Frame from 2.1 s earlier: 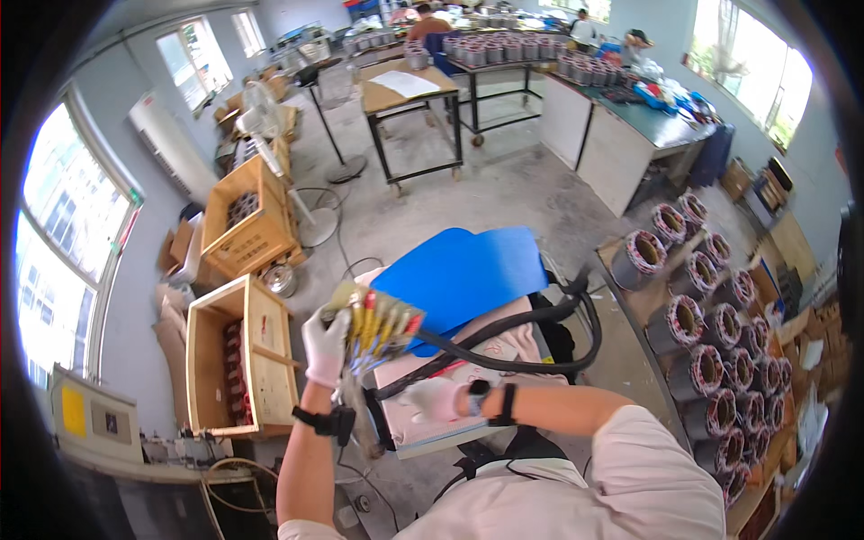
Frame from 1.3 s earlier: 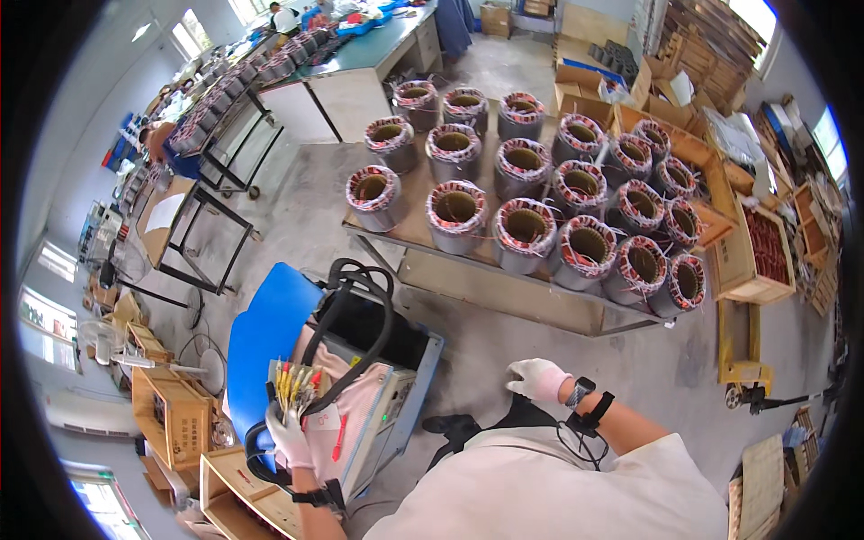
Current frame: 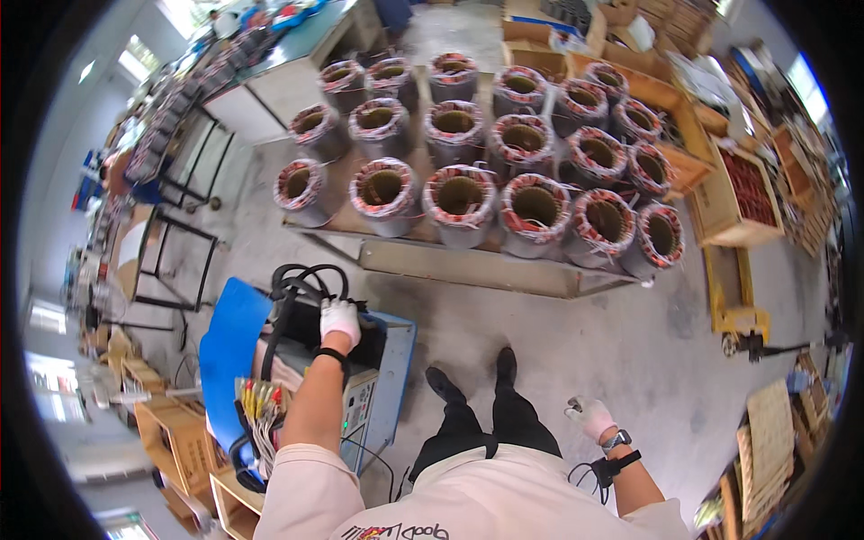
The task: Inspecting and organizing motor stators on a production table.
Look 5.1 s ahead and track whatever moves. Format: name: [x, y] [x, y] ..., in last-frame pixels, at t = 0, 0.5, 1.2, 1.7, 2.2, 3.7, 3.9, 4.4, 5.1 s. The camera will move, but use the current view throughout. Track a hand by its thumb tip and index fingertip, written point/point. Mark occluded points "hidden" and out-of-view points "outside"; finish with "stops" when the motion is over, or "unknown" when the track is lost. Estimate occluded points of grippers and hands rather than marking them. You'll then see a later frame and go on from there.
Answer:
blue trolley with electrical tester: [308, 385] [292, 397] [288, 400] [293, 376] [286, 412] stops
wheeled table loaded with stators: [479, 169] [479, 169] [479, 169] [479, 169] [479, 169] [479, 169] [472, 185] [467, 207] [462, 171]
left hand: [350, 322]/[348, 308] [350, 365]/[346, 362] [345, 387]/[342, 384] [341, 391]/[336, 386] [369, 368]/[364, 365] [614, 343]/[606, 335] [612, 347]/[600, 340] [615, 317]/[608, 315] [518, 435]/[519, 430]
right hand: [565, 411]/[569, 403] [547, 396]/[552, 387] [540, 390]/[544, 380] [549, 406]/[555, 398] [605, 408]/[608, 404] [610, 109]/[607, 110] [590, 110]/[589, 116] [593, 111]/[587, 111] [644, 272]/[644, 268]

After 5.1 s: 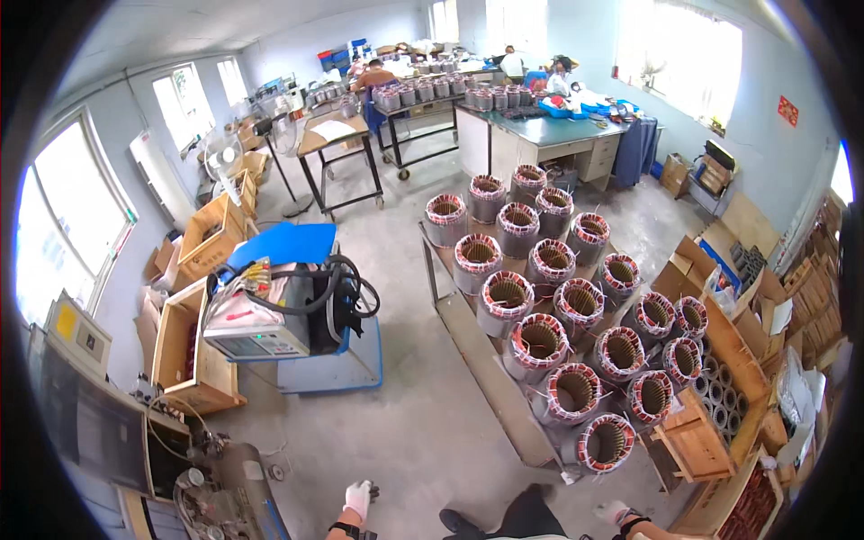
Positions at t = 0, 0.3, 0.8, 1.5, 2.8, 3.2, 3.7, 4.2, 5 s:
wheeled table loaded with stators: [560, 304] [560, 304] [560, 304] [566, 315] [565, 311] [559, 310] [567, 304] [561, 288] [569, 265]
left hand: [375, 485]/[380, 485] [358, 419]/[363, 420] [375, 321]/[379, 328] [428, 232]/[431, 242] [437, 238]/[438, 246] [433, 245]/[434, 252] [415, 254]/[413, 263] [393, 248]/[392, 259] [339, 277]/[335, 294]
right hand: [602, 504]/[606, 504] [535, 503]/[537, 503] [494, 477]/[497, 480] [442, 521]/[444, 528] [464, 469]/[464, 468] [455, 465]/[450, 468] [444, 469]/[448, 470] [450, 486]/[449, 491] outside

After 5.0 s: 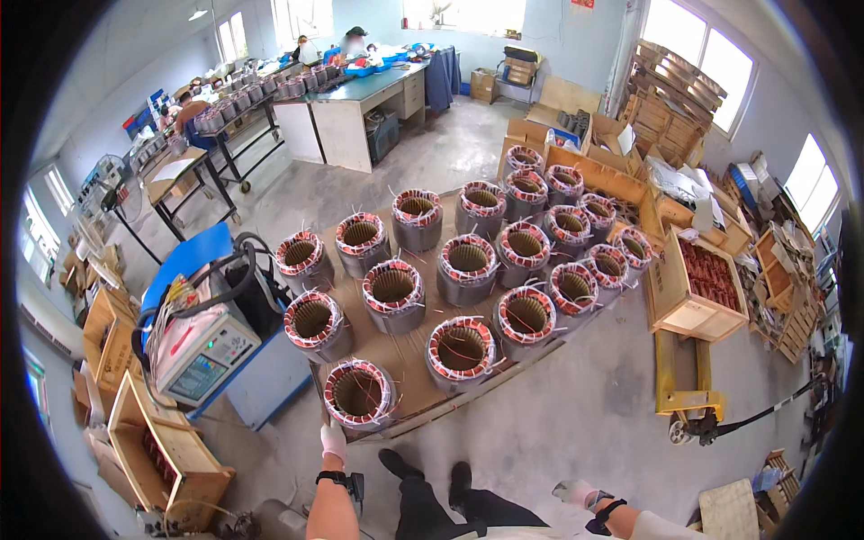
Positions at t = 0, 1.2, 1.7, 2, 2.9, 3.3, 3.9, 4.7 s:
wheeled table loaded with stators: [466, 277] [448, 328] [484, 352] [508, 362] [510, 360] [519, 362] [531, 356] [524, 329]
left hand: [334, 414]/[337, 419] [471, 538]/[465, 535] outside/[552, 539] [609, 536]/[599, 530] outside outside outside [568, 537]/[561, 532]
right hand: [552, 492]/[554, 491] [637, 500]/[635, 497] [632, 529]/[628, 524] [642, 538]/[638, 533] [662, 488]/[653, 490] [678, 477]/[670, 482] [701, 427]/[695, 434] [700, 366]/[695, 375]

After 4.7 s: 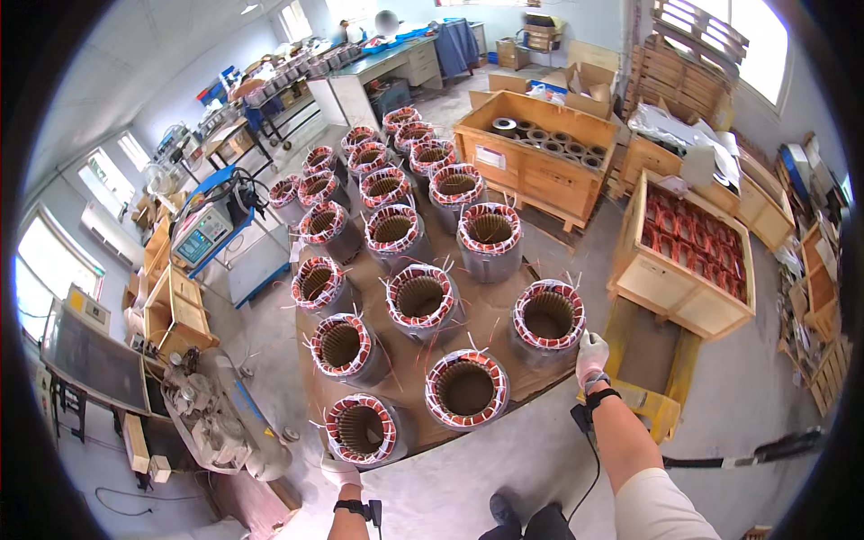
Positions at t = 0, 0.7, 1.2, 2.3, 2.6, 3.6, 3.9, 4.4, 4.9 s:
wheeled table loaded with stators: [401, 250] [397, 225] [385, 204] [371, 174] stops
left hand: [334, 448]/[333, 439] [357, 407]/[364, 415] [363, 363]/[370, 375] [388, 293]/[389, 305] [389, 327]/[390, 334] [243, 373]/[246, 379] [244, 380]/[246, 389] [193, 328]/[197, 331] [172, 312]/[174, 313]
right hand: [585, 327]/[582, 341] [574, 259]/[574, 272] [553, 219]/[553, 230] [531, 207]/[536, 211] [530, 303]/[541, 308] [413, 355]/[423, 359] [400, 338]/[407, 338] [302, 288]/[312, 292] [285, 275]/[297, 278]

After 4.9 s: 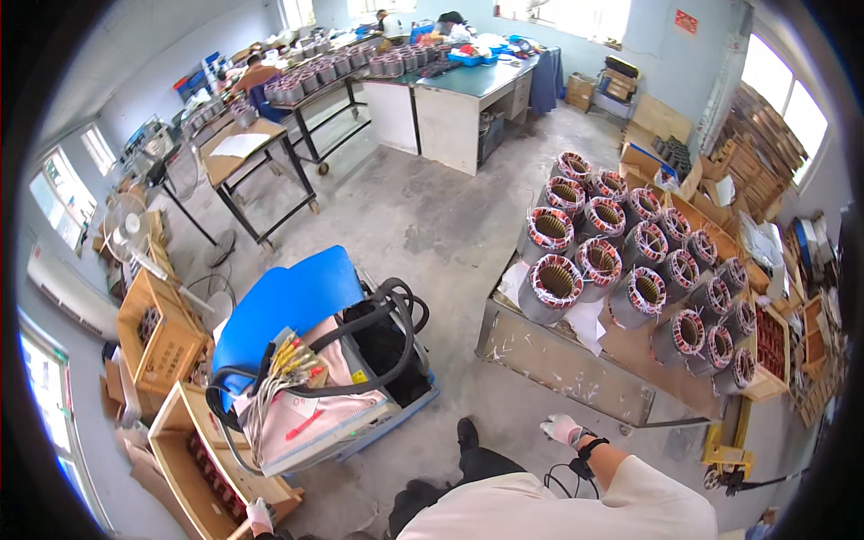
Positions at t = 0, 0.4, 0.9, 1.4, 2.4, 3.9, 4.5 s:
blue trolley with electrical tester: [324, 362] [324, 362] [330, 368] [344, 389] [345, 357] [403, 258] [400, 255]
left hand: [263, 495]/[267, 496] [243, 451]/[246, 451] [254, 455]/[258, 455] [312, 497]/[319, 499] [337, 463]/[341, 468] [305, 308]/[306, 315] [328, 243]/[329, 239]
right hand: [542, 426]/[548, 423] [518, 507]/[525, 507] [519, 535]/[526, 539] [545, 527]/[548, 524] [528, 529]/[531, 527] [476, 434]/[483, 440] [459, 396]/[463, 403]

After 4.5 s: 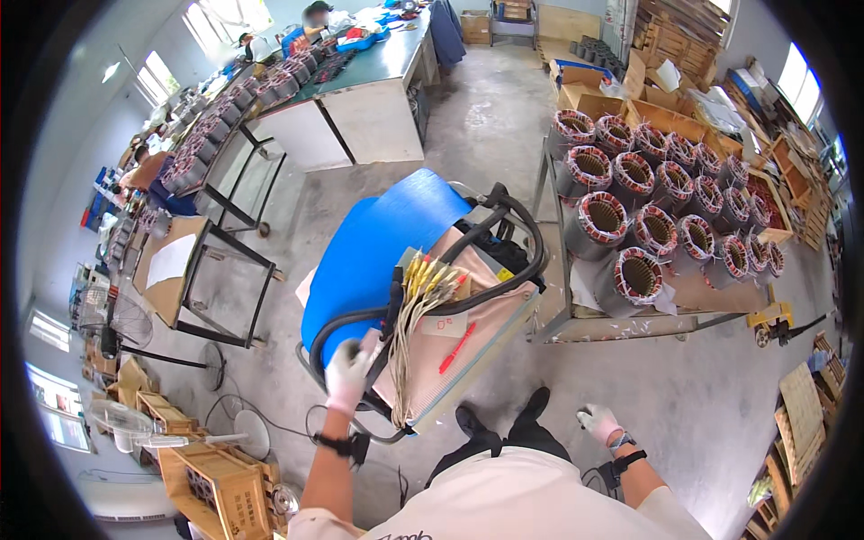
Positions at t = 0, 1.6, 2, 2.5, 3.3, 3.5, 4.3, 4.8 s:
card of yellow and red test clips with leads: [432, 279] [763, 209] [819, 235] [831, 272] [660, 325] [655, 320] [646, 294] [633, 317]
black cable with clamp: [358, 317] [358, 317] [423, 387] [391, 384] [409, 270] [421, 271] [440, 272] [444, 270]
left hand: [362, 353]/[357, 345] [508, 395]/[514, 363] [490, 372]/[485, 357] [456, 381]/[456, 378] [530, 254]/[519, 250] [541, 256]/[530, 249] [570, 243]/[573, 235] [575, 243]/[573, 236]
right hand: [579, 414]/[581, 416] [767, 348]/[734, 285] [808, 352]/[794, 276] [817, 334]/[806, 286] [681, 342]/[661, 328] [671, 338]/[656, 321] [654, 310]/[640, 299] [652, 331]/[644, 307]

